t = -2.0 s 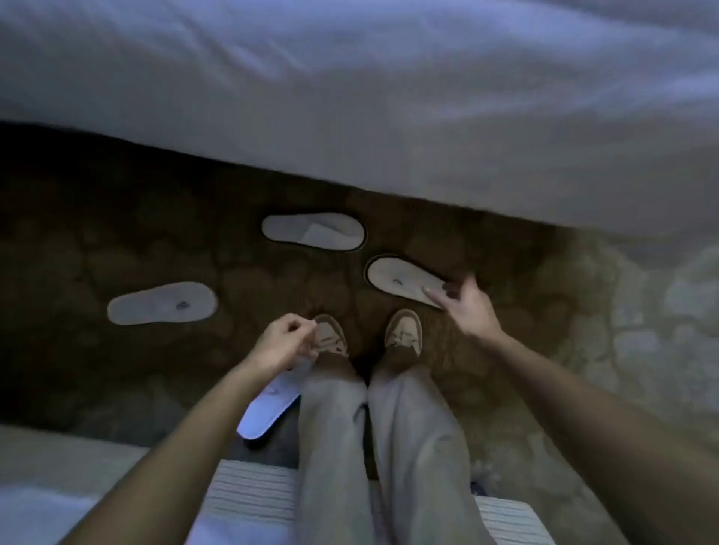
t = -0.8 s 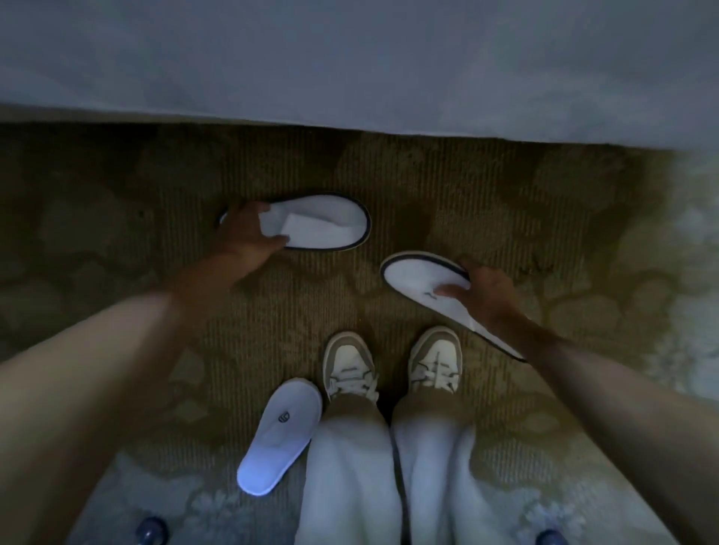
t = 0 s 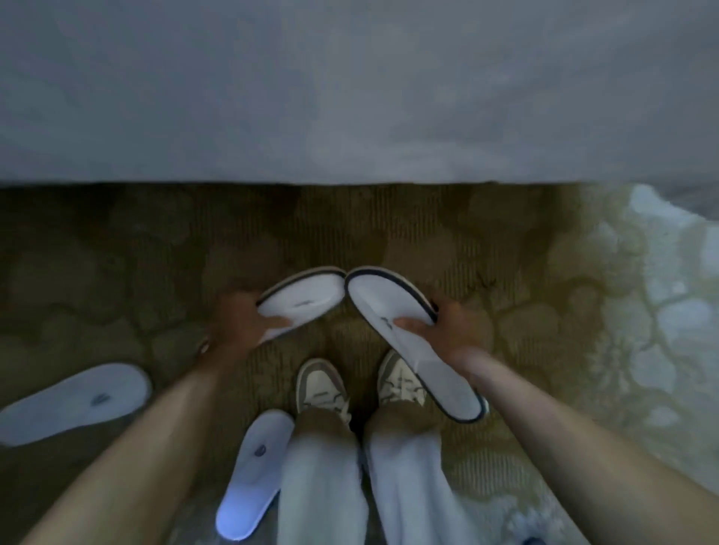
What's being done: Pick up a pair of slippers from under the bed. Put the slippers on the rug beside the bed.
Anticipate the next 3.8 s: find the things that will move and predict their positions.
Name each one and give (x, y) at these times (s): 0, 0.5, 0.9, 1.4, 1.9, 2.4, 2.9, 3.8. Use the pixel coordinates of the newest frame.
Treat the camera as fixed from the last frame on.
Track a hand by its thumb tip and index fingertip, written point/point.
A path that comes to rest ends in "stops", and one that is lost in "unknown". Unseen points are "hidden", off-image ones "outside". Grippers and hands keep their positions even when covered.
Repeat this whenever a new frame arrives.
white slipper with dark trim: (279, 310) hidden hidden hidden hidden hidden outside outside
white slipper with dark trim and logo: (415, 342) hidden hidden hidden hidden hidden outside outside

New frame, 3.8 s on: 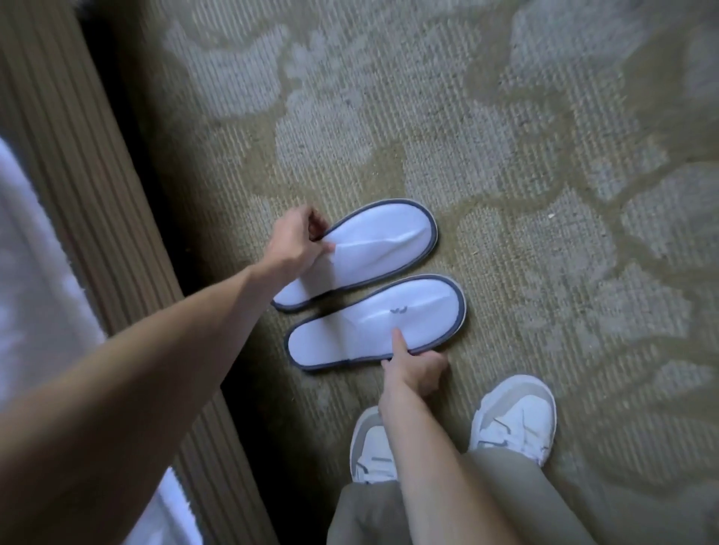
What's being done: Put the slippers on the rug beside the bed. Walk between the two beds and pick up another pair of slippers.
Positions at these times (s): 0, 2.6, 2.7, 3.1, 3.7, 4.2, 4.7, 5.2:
white slipper with dark trim: (354, 254) outside stops
white slipper with dark trim and logo: (377, 324) outside stops

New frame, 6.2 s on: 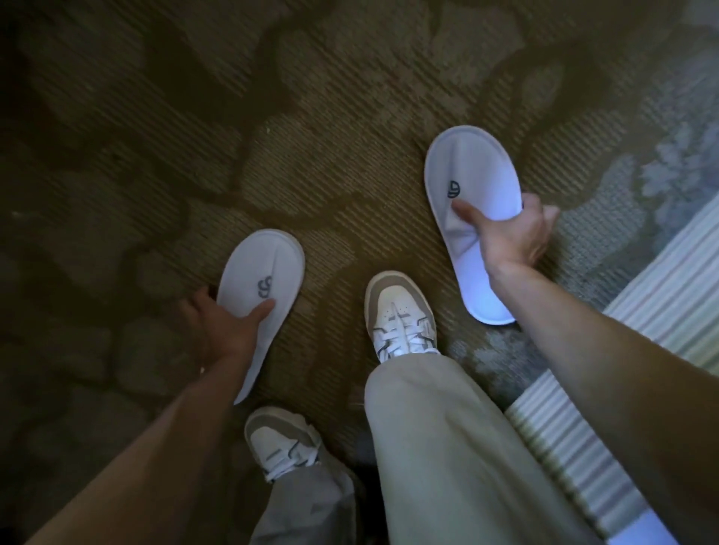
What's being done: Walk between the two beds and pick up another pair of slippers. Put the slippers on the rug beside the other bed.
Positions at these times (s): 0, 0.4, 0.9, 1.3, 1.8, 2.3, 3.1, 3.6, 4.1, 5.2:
all-white slipper with logo: (257, 312) (256, 295) hidden hidden hidden hidden hidden hidden hidden outside
all-white slipper with logo: (477, 224) (460, 236) hidden hidden hidden hidden hidden hidden hidden outside
left hand: (279, 301)/(212, 290) (276, 308)/(235, 307) unknown
right hand: (457, 201)/(507, 201) (450, 219)/(483, 234) unknown

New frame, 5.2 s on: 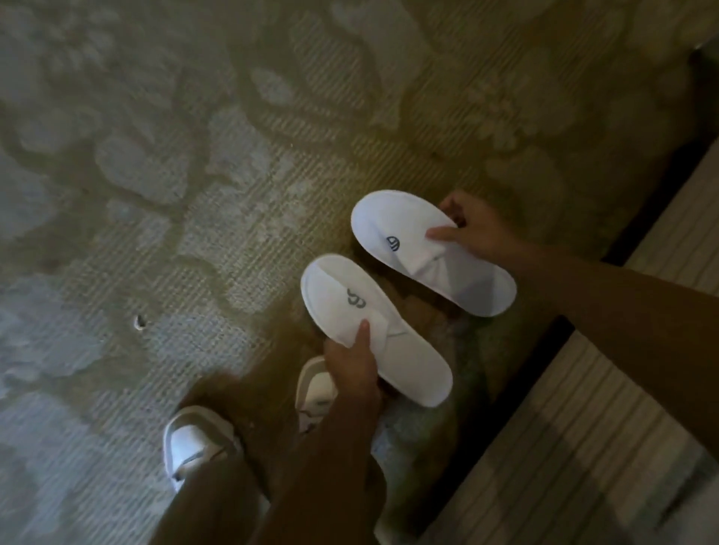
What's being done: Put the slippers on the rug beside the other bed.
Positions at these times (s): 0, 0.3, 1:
all-white slipper with logo: (376, 329) (387, 318) (413, 322)
all-white slipper with logo: (433, 253) (428, 263) (464, 255)
left hand: (365, 319)/(341, 330) (379, 315)/(362, 324) (405, 329)/(373, 349)
right hand: (425, 235)/(440, 219) (424, 247)/(435, 233) (457, 292)/(464, 294)

